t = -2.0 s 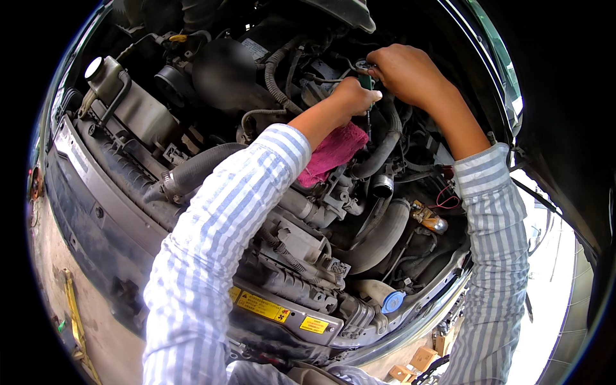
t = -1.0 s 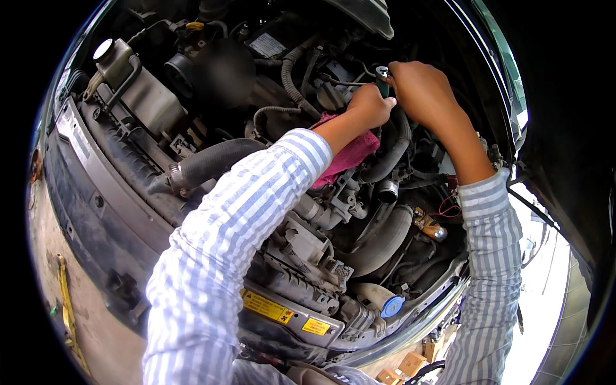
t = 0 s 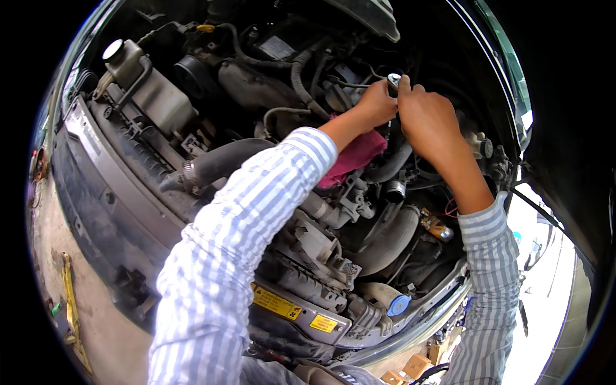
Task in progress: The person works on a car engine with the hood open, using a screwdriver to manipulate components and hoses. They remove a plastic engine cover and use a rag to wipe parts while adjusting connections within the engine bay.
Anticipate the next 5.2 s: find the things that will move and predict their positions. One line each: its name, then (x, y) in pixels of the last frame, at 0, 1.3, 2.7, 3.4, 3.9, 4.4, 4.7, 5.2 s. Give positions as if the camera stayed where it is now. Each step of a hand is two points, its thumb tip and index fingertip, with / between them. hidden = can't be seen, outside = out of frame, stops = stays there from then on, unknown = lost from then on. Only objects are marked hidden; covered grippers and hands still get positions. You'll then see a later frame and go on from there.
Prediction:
green-handled socket screwdriver: (393, 90) (395, 94) (398, 99) hidden hidden (385, 103) (381, 98) (373, 91)
black-handled ratchet wrench: (396, 80) (406, 80) (427, 101) (392, 114) (406, 93) (413, 68) (372, 72) (401, 49)
left hand: (413, 95)/(405, 95) (406, 100)/(395, 88) (403, 107)/(391, 97) (402, 103)/(393, 94) (397, 100)/(389, 87) (388, 92)/(375, 83) (395, 88)/(383, 68) (382, 80)/(370, 63)
right hand: (413, 111)/(406, 81) (411, 73)/(413, 62) (419, 78)/(406, 78) (388, 84)/(391, 77) (400, 73)/(391, 70) (417, 49)/(388, 57) (369, 66)/(370, 62) (392, 45)/(371, 50)

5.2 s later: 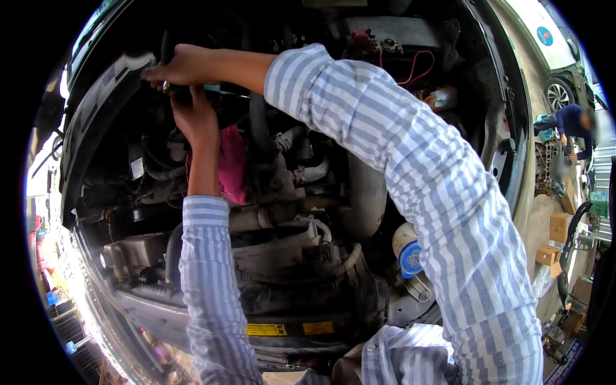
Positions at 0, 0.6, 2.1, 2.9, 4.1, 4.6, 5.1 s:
green-handled socket screwdriver: (212, 89) (186, 74) (232, 62) (214, 57) hidden hidden (243, 58)
black-handled ratchet wrench: (166, 60) (132, 43) (178, 64) (197, 44) (194, 62) (184, 93) (194, 20)
left hand: (197, 80)/(185, 81) (166, 61)/(152, 71) (210, 42)/(208, 41) (212, 39)/(210, 45) (230, 56)/(210, 54) (233, 40)/(218, 41) (232, 43)/(217, 40)
right hand: (150, 79)/(161, 90) (113, 80)/(125, 71) (194, 50)/(188, 45) (187, 31)/(187, 26) (170, 62)/(176, 57) (161, 34)/(169, 49) (159, 44)/(176, 51)

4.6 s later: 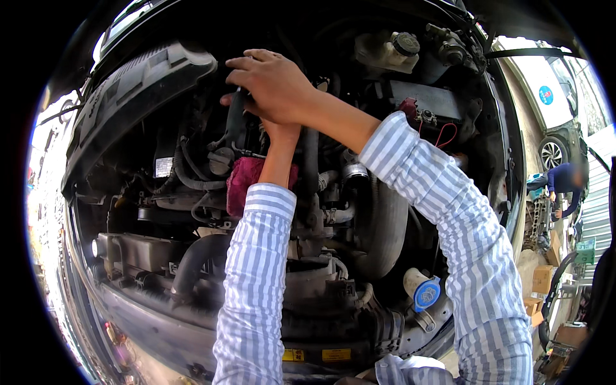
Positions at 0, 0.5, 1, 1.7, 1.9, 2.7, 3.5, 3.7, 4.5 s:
green-handled socket screwdriver: hidden (297, 95) (298, 91) (286, 86) (287, 83) (286, 86) (285, 84) (285, 89) (283, 106)
black-handled ratchet wrench: (236, 111) (266, 42) (258, 52) (248, 64) (227, 52) hidden hidden hidden hidden
left hand: (293, 76)/(277, 70) (292, 77)/(277, 69) (293, 71)/(288, 72) (291, 72)/(288, 75) (292, 72)/(289, 76) (296, 71)/(290, 77) (294, 74)/(286, 72) (291, 79)/(285, 72) (274, 85)/(267, 82)
right hand: (233, 42)/(231, 60) (229, 52)/(238, 65) (250, 63)/(248, 50) (260, 57)/(256, 56) (235, 51)/(231, 47) (417, 198)/(411, 178) (318, 87)/(334, 75) (221, 75)/(239, 67) (213, 64)/(223, 77)

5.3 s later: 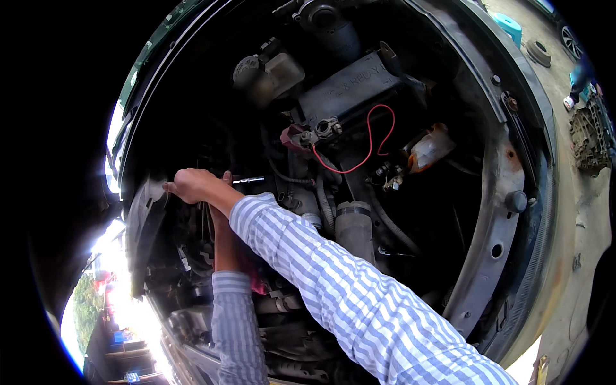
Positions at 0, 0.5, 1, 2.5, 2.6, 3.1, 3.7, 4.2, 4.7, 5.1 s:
green-handled socket screwdriver: (236, 181) (236, 182) (236, 183) (239, 182) (242, 183) (224, 173) (220, 167) (220, 166) (235, 165) (233, 166)
left hand: (228, 175)/(227, 171) (228, 172)/(227, 169) (228, 172)/(227, 170) (231, 176)/(235, 173) (235, 174)/(240, 174) (247, 164)/(253, 166) (250, 155)/(259, 159) (247, 154)/(258, 153) stops
right hand: (168, 186)/(185, 190) (170, 198)/(184, 190) (168, 191)/(187, 192) (166, 195)/(182, 198) (166, 193)/(181, 197) (178, 185)/(190, 176) (178, 173)/(189, 176) (176, 175)/(194, 186) (179, 172)/(195, 172) (173, 174)/(190, 176)

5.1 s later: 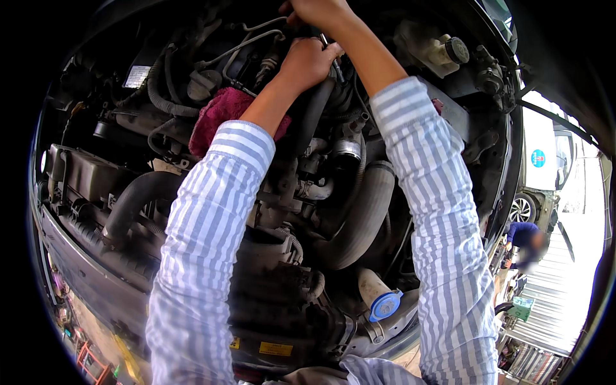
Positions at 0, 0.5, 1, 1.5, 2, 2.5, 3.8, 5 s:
green-handled socket screwdriver: (324, 41) (327, 47) (320, 36) (317, 38) (319, 43) (319, 39) (296, 44) (253, 27)
left hand: (340, 47)/(335, 52) (342, 42)/(337, 54) (341, 46)/(332, 57) (340, 46)/(329, 55) (341, 50)/(334, 53) (341, 58)/(334, 53) (381, 127)/(368, 90) outside
right hand: outside (278, 3)/outside (293, 22)/(303, 20) (272, 15)/(276, 7) (279, 13)/(288, 8) (285, 9)/(286, 5) (270, 25)/(280, 15) (258, 49)/(262, 29)

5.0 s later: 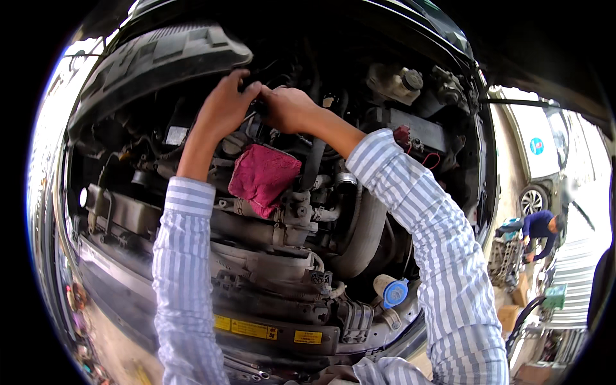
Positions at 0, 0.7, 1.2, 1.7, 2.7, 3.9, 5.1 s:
green-handled socket screwdriver: (260, 100) (273, 131) (265, 129) (257, 132) (272, 130) (271, 129) (263, 130)
left hand: (256, 80)/(249, 72) (264, 114)/(257, 113) (261, 114)/(250, 110) (252, 114)/(239, 118) (265, 116)/(258, 109) (262, 107)/(252, 114) (258, 107)/(247, 114)
right hand: (267, 117)/(266, 100) (330, 178)/(343, 167) (322, 172)/(333, 165) stops

